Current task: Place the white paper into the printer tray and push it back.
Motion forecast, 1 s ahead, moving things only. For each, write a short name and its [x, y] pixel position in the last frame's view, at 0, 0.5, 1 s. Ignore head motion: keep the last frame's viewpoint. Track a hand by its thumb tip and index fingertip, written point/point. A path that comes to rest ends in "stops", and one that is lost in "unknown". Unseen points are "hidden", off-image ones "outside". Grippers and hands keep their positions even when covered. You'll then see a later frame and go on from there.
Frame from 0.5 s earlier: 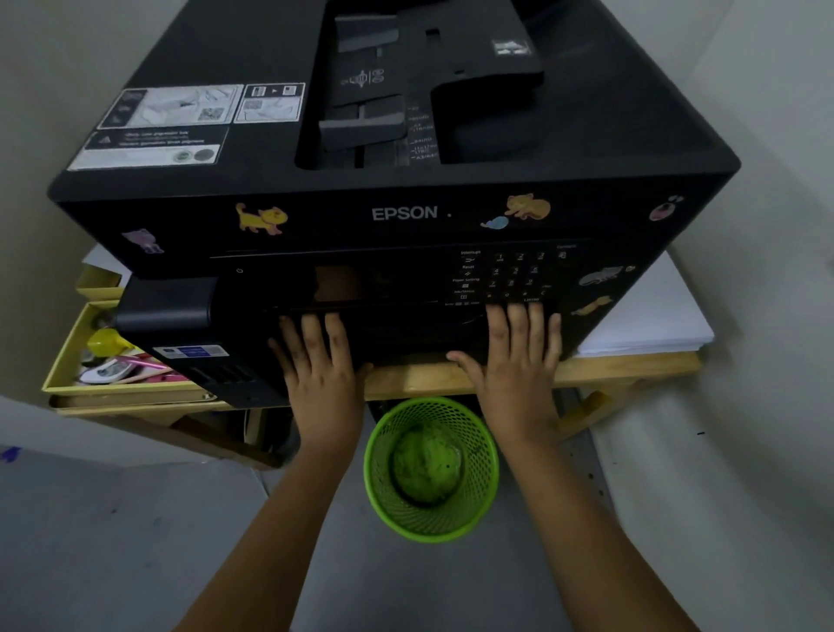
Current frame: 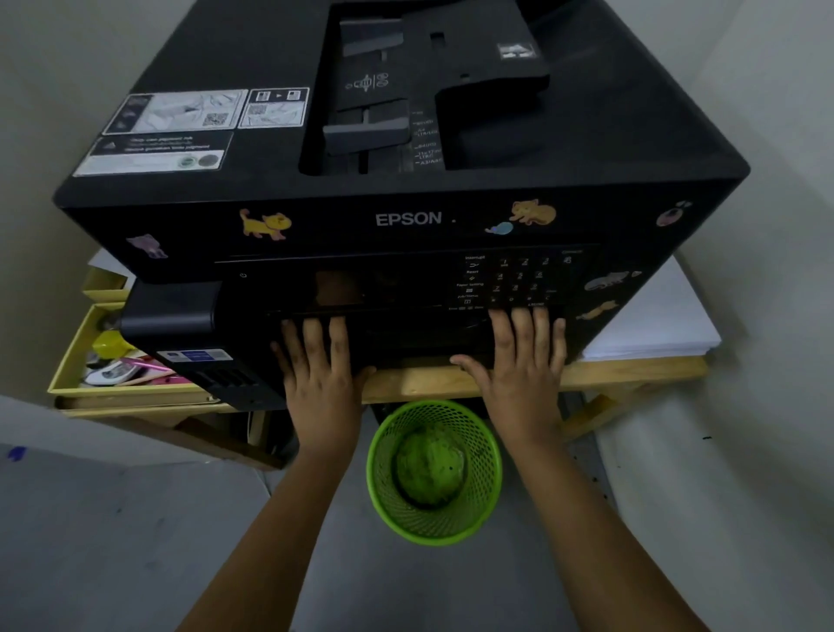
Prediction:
left hand: [365, 362]/[328, 314] [367, 372]/[330, 316] [367, 392]/[327, 316]
right hand: [460, 351]/[506, 310] [461, 355]/[507, 306] [475, 377]/[508, 307]

